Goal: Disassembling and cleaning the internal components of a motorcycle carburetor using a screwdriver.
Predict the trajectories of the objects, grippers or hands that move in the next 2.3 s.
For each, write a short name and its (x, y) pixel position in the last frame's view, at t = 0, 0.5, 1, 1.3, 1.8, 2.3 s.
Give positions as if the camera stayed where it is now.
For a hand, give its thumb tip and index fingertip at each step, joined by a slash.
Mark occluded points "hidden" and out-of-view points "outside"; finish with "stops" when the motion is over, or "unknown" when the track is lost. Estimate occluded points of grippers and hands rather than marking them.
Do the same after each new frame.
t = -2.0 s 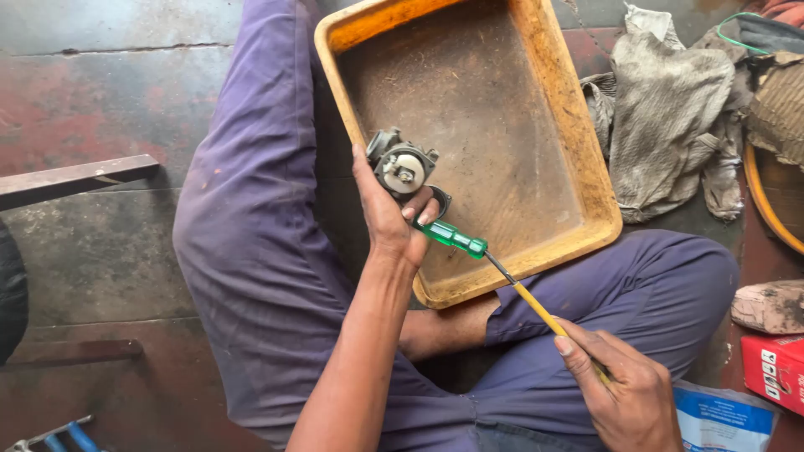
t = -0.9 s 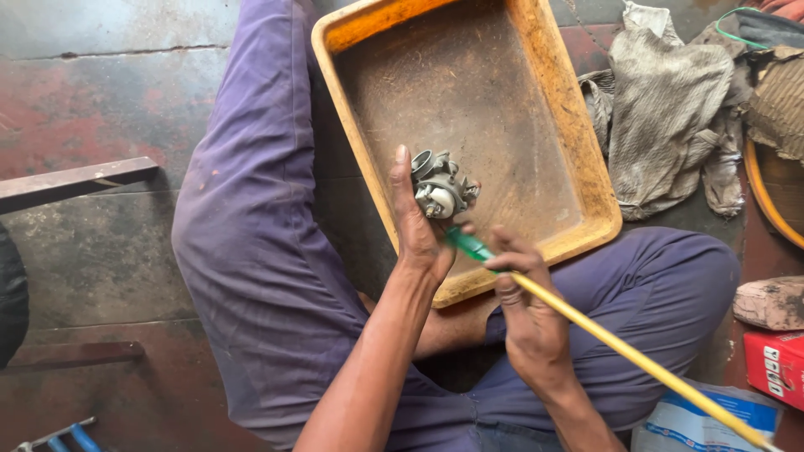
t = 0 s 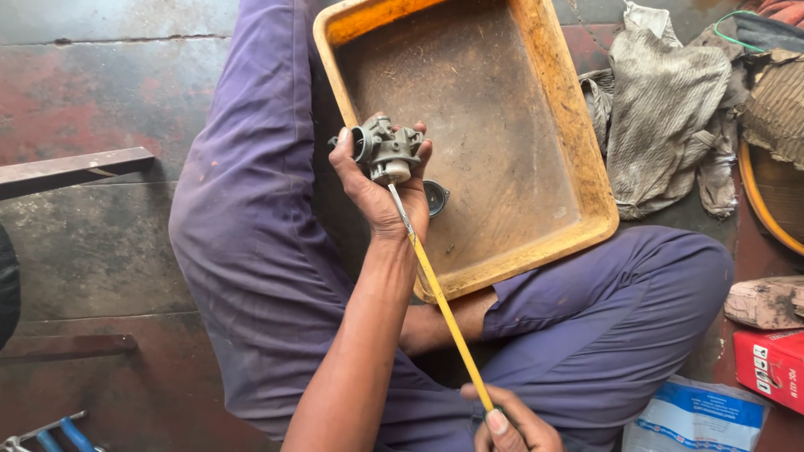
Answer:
left hand: (336, 134)/(382, 119) (343, 134)/(378, 120) (344, 134)/(376, 118) (346, 133)/(376, 117) (346, 134)/(374, 117) (356, 149)/(383, 118)
right hand: (489, 416)/(472, 394) (490, 421)/(468, 413) (479, 418)/(465, 400) (481, 419)/(468, 397) (490, 411)/(469, 389) (470, 404)/(463, 388)

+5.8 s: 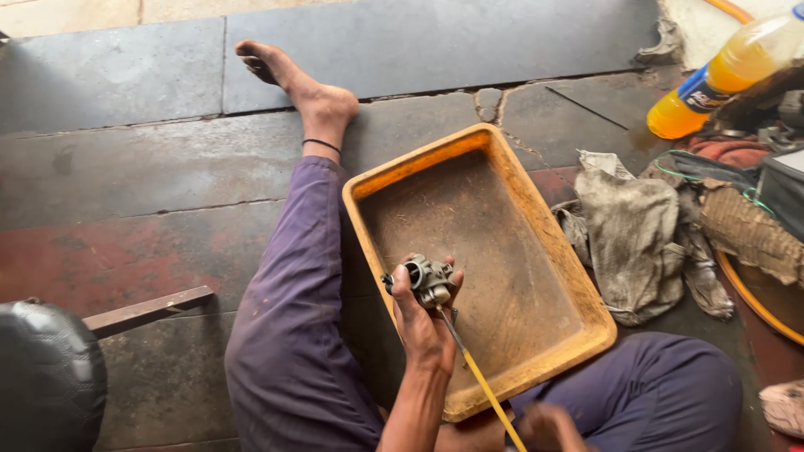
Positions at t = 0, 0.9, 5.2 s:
grey metal carburetor body: (427, 279) (420, 278) (404, 265)
white plastic carburetor float: (437, 296) (434, 291) (420, 278)
left hand: (396, 271)/(415, 258) (399, 267)/(413, 261) (384, 256)/(390, 247)
right hand: (506, 428)/(528, 389) (470, 350)/(483, 335) outside

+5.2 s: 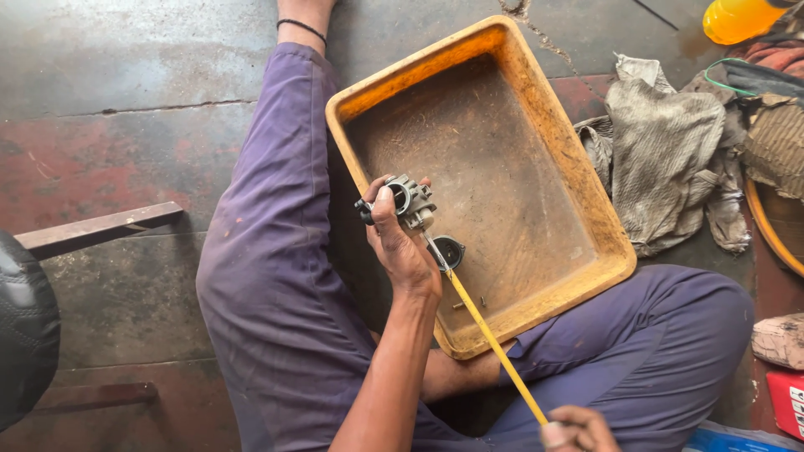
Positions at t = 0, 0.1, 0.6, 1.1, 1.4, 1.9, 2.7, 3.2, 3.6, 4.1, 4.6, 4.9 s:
grey metal carburetor body: (404, 201) (405, 201) (411, 204) (408, 201) (433, 204) (439, 201) (437, 202) (436, 202) (441, 205) (439, 210) (441, 202) (438, 202)
long yellow screwdriver with green handle: (501, 355) (499, 353) (485, 353) (501, 348) (524, 340) stops
white plastic carburetor float: (423, 218) (421, 217) (426, 222) (421, 221) (445, 224) hidden hidden hidden (448, 230) (442, 236) (447, 223) (448, 222)
left hand: (380, 191)/(388, 177) (379, 191)/(388, 177) (385, 197)/(396, 182) (376, 191)/(396, 179) (400, 198)/(418, 182) (416, 195)/(422, 179) (417, 196)/(420, 181) (415, 197)/(417, 183) (429, 188)/(432, 182) (432, 183)/(448, 201) (423, 189)/(431, 192) (422, 190)/(431, 192)
right hand: (546, 429)/(572, 426) (555, 427)/(560, 424) (535, 431)/(551, 419) unknown

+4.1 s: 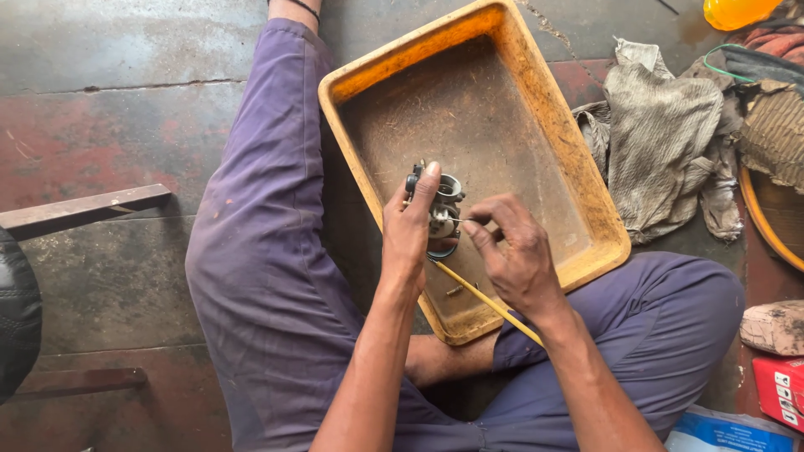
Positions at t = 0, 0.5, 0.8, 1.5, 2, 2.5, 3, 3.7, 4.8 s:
grey metal carburetor body: (438, 197) (440, 188) (437, 188) (436, 186) (487, 214) (502, 211) (477, 214) (437, 200) (422, 191)
white plastic carburetor float: (440, 223) (449, 210) (445, 211) (489, 239) stops
left hand: (432, 169)/(447, 187) (421, 175)/(430, 178) (421, 176)/(429, 178) (442, 182)/(431, 164) (521, 255)/(472, 171) (509, 256)/(490, 161) (457, 193)/(483, 189) (455, 201)/(418, 169) (434, 194)/(406, 163)
right hand: (468, 223)/(471, 217) (431, 231)/(466, 200) (435, 218)/(463, 195) (494, 225)/(504, 202) (511, 200)/(481, 197) (519, 212)/(493, 192) (493, 222)/(483, 188) (460, 255)/(465, 218) (442, 274)/(462, 276)

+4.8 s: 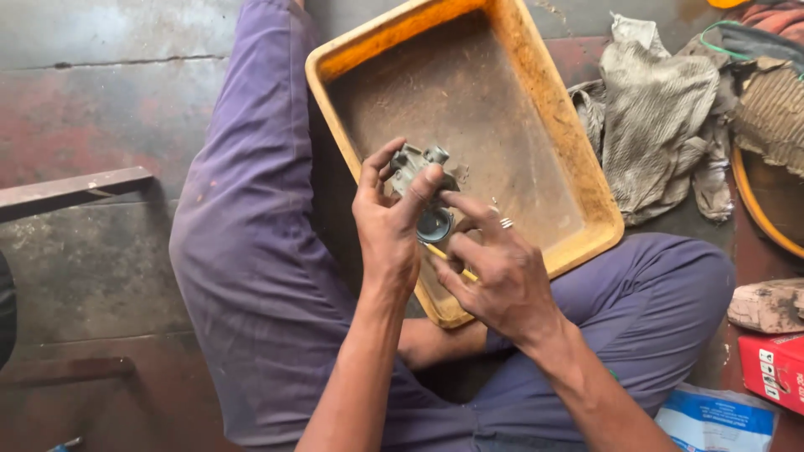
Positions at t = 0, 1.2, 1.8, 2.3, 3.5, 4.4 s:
grey metal carburetor body: (418, 173) (432, 200) (434, 206) (427, 188) (398, 192) (391, 202)
long yellow screwdriver with green handle: (452, 262) (452, 262) (452, 262) (452, 262) (558, 349) (488, 391)
left hand: (430, 175)/(402, 144) (420, 174)/(421, 146) (394, 165)/(427, 163) (389, 162)/(396, 161) (367, 158)/(369, 160) (335, 184)/(367, 187)
right hand: (438, 259)/(458, 260) (471, 229)/(471, 198) (448, 232)/(467, 192) (431, 243)/(434, 221) (510, 329)/(508, 307) (447, 328)/(454, 302)

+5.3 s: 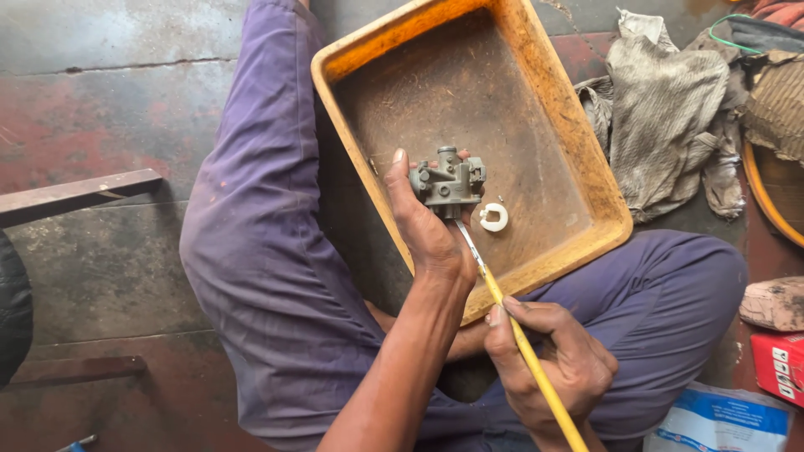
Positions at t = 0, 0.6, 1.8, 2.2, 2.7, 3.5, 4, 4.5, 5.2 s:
grey metal carburetor body: (448, 181) (463, 168) (466, 176) (462, 169) (459, 167) (436, 165) (465, 172) stops
long yellow screwdriver with green handle: (543, 382) (572, 374) (583, 376) (585, 371) (621, 353) (623, 355) (631, 348) (621, 353) (652, 341)
left hand: (393, 154)/(424, 162) (407, 143)/(432, 150) (415, 151)/(431, 155) (411, 146)/(431, 149) (420, 146)/(437, 140) (403, 137)/(434, 139) (449, 131)/(455, 156) (459, 138)/(458, 162) (445, 140)/(446, 164)
right hand: (498, 309)/(515, 304) (523, 295)/(537, 288) (522, 285)/(532, 276) (529, 292)/(535, 290) (557, 272)/(566, 256) (549, 263)/(547, 242) (524, 265)/(531, 244) (514, 263)/(523, 243) (545, 254)/(544, 248)

